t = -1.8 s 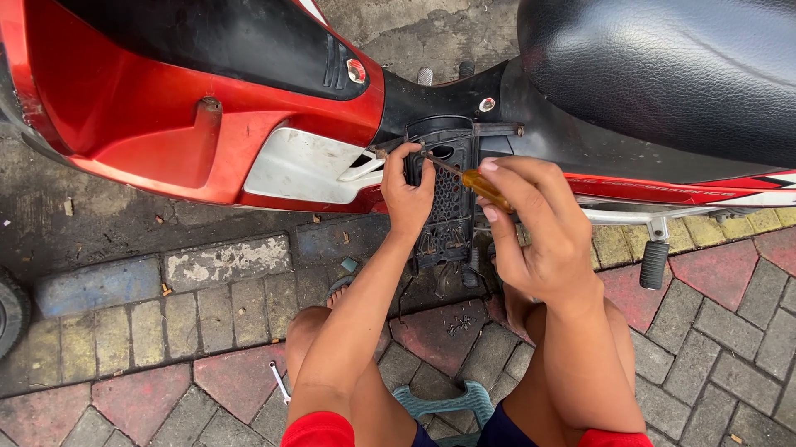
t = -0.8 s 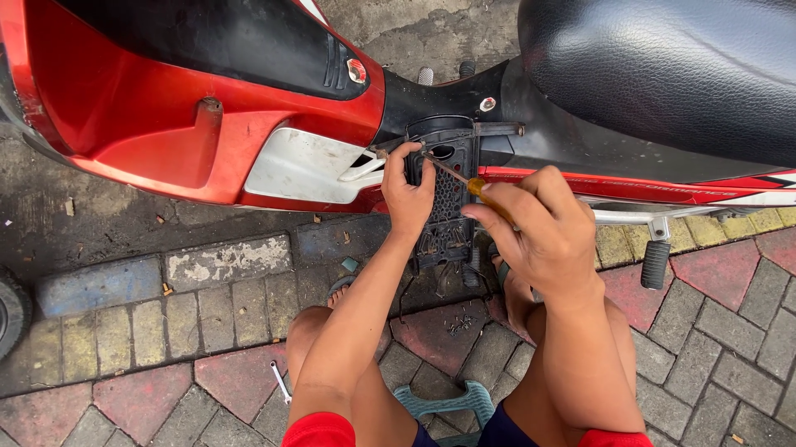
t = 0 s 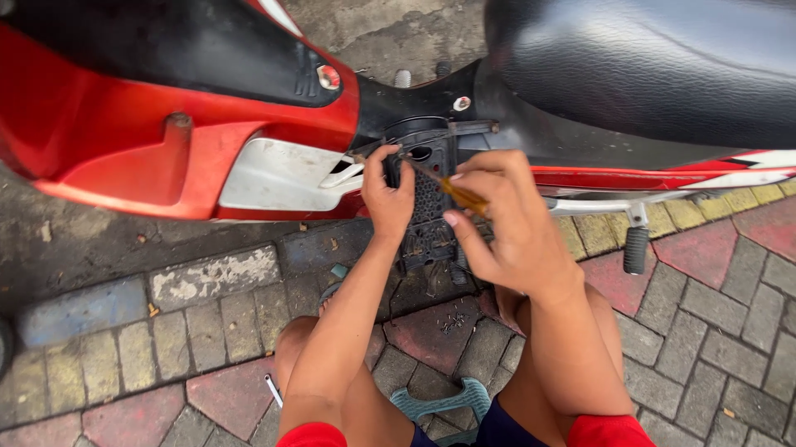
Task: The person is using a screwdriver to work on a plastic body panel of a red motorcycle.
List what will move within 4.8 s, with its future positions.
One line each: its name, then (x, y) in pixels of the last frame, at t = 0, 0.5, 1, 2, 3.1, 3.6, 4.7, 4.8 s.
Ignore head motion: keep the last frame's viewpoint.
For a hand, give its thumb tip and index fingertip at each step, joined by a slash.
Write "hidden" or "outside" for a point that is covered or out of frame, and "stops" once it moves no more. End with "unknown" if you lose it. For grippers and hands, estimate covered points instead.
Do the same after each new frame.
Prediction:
amber-handled screwdriver: (451, 189) (449, 188) (465, 187) (465, 174) (483, 173) (471, 172) stops
right hand: (449, 207)/(451, 181) (444, 205)/(447, 186) (473, 200)/(477, 186) (468, 186)/(468, 175) (492, 186)/(501, 175) (482, 185)/(491, 173) stops

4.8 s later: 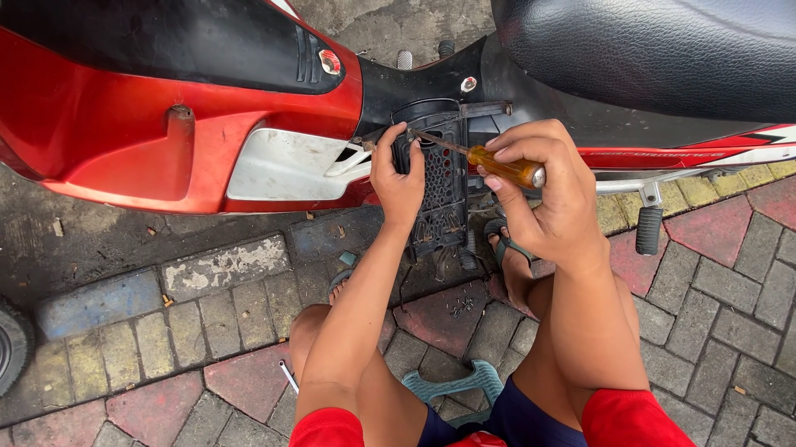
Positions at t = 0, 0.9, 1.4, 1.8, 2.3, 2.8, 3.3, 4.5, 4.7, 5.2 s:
amber-handled screwdriver: (479, 156) (473, 160) (463, 159) (464, 165) (457, 167) (444, 169) (454, 168) (450, 167) (451, 164) (458, 159)
right hand: (490, 168)/(501, 158) (478, 174)/(488, 163) (466, 179)/(458, 171) (482, 180)/(466, 153) (457, 191)/(457, 175) (455, 195)/(433, 185) (458, 190)/(453, 179) (462, 187)/(453, 175) (458, 186)/(453, 177) (461, 183)/(456, 169)

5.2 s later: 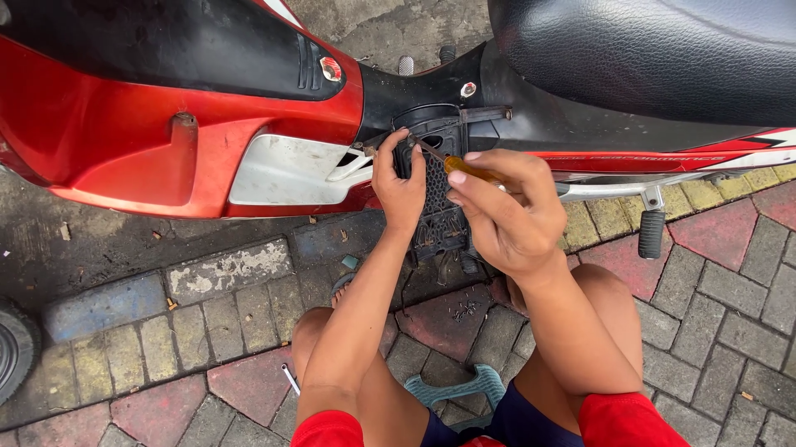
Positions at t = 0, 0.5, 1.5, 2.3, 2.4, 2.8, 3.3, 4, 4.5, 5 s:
amber-handled screwdriver: (455, 165) (447, 172) (453, 166) (446, 166) (448, 165) (436, 169) (420, 171) (411, 169) (404, 167) (412, 179)
black perforated plastic rack with metal bracket: (438, 186) (438, 187) (439, 189) (437, 187) (437, 187) (432, 185) (424, 182) (421, 190) stops
left hand: (412, 147)/(403, 130) (412, 148)/(402, 129) (412, 147)/(402, 128) (410, 147)/(401, 127) (411, 147)/(400, 127) (402, 146)/(391, 130) (394, 150)/(377, 162) (400, 187)/(373, 159) (397, 169)/(387, 149) (397, 167)/(392, 147)
right hand: (459, 189)/(453, 174) (461, 196)/(446, 191) (477, 184)/(456, 172) (478, 181)/(447, 175) (475, 178)/(448, 174) (447, 180)/(440, 169) (431, 188)/(421, 180) (419, 188)/(387, 184) (425, 179)/(406, 174) (424, 186)/(398, 170)

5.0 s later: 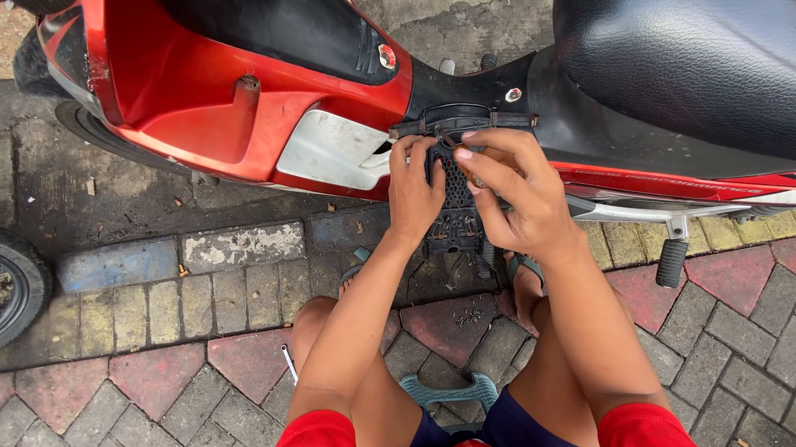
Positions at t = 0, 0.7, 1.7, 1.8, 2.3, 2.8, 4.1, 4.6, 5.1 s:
amber-handled screwdriver: (465, 164) (466, 151) (461, 154) (457, 161) (469, 160) (482, 159) (469, 165) (469, 166) (454, 181)
left hand: (433, 160)/(433, 140) (432, 160)/(433, 137) (436, 165)/(435, 135) (435, 167)/(434, 136) (422, 171)/(413, 156) (423, 168)/(422, 163) (423, 174)/(419, 163) (425, 177)/(419, 164) (433, 167)/(418, 137)
right hand: (475, 172)/(454, 153) (468, 170)/(460, 156) (458, 162)/(457, 139) (456, 164)/(448, 147) (456, 165)/(457, 146) (463, 168)/(461, 151) (456, 170)/(454, 153) (457, 167)/(459, 152) (441, 189)/(451, 168)

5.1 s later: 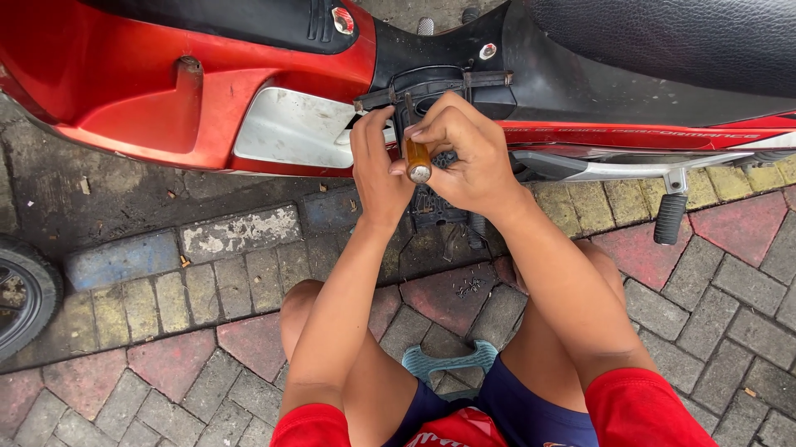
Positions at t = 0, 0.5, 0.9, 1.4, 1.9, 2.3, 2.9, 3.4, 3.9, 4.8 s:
amber-handled screwdriver: (415, 151) (404, 165) (409, 169) (413, 165) (412, 150) (418, 166) (428, 136) (419, 147) (426, 125) (418, 131)
left hand: (405, 137)/(386, 106) (417, 151)/(411, 113) (424, 123)/(414, 102) (440, 153)/(421, 111) (427, 129)/(422, 105) (435, 146)/(422, 118) (422, 131)/(422, 104) (380, 120)/(384, 99) (390, 143)/(382, 127) (405, 152)/(402, 131)
right hand: (402, 161)/(412, 137) (387, 175)/(377, 151) (402, 166)/(389, 163) (397, 196)/(385, 154) (395, 192)/(395, 176) (399, 193)/(388, 160) (405, 173)/(433, 150) (421, 155)/(399, 144) (426, 147)/(418, 128) (429, 161)/(407, 148)

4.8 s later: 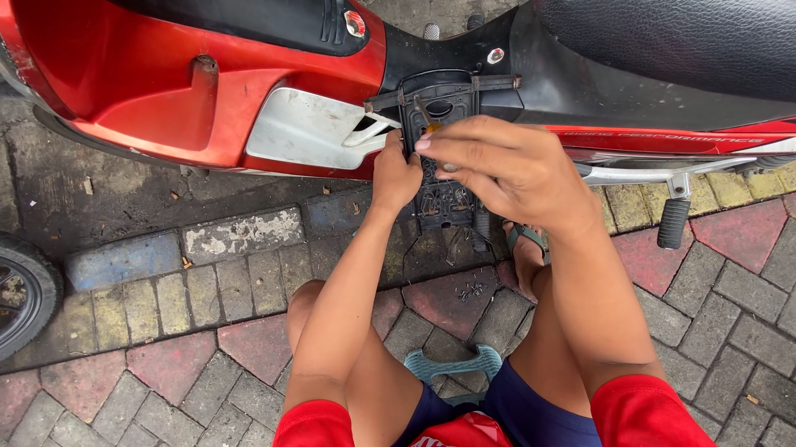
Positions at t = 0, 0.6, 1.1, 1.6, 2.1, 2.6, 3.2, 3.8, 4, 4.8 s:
amber-handled screwdriver: (434, 130) (446, 123) (443, 127) (422, 134) (431, 126) (442, 118) (481, 127) (555, 134) (555, 141) (566, 142)
black perforated plastic rack with metal bracket: (443, 158) (440, 160) (442, 161) (440, 160) (442, 159) (440, 160) (444, 161) (462, 170) stops
left hand: (412, 155)/(409, 134) (413, 154)/(402, 131) (412, 152)/(406, 130) (413, 152)/(409, 131) (413, 153)/(413, 134) (415, 147)/(412, 133) (422, 146)/(415, 142) (445, 156)/(442, 142) (444, 144)/(444, 151) (437, 135)/(440, 155)
right hand: (444, 160)/(423, 147) (438, 134)/(432, 110) (435, 155)/(456, 121) (435, 147)/(410, 135) (418, 152)/(439, 126) (448, 130)/(435, 105) (488, 147)/(518, 124) (581, 145)/(600, 128) (583, 151)/(597, 137) (599, 146)/(612, 140)

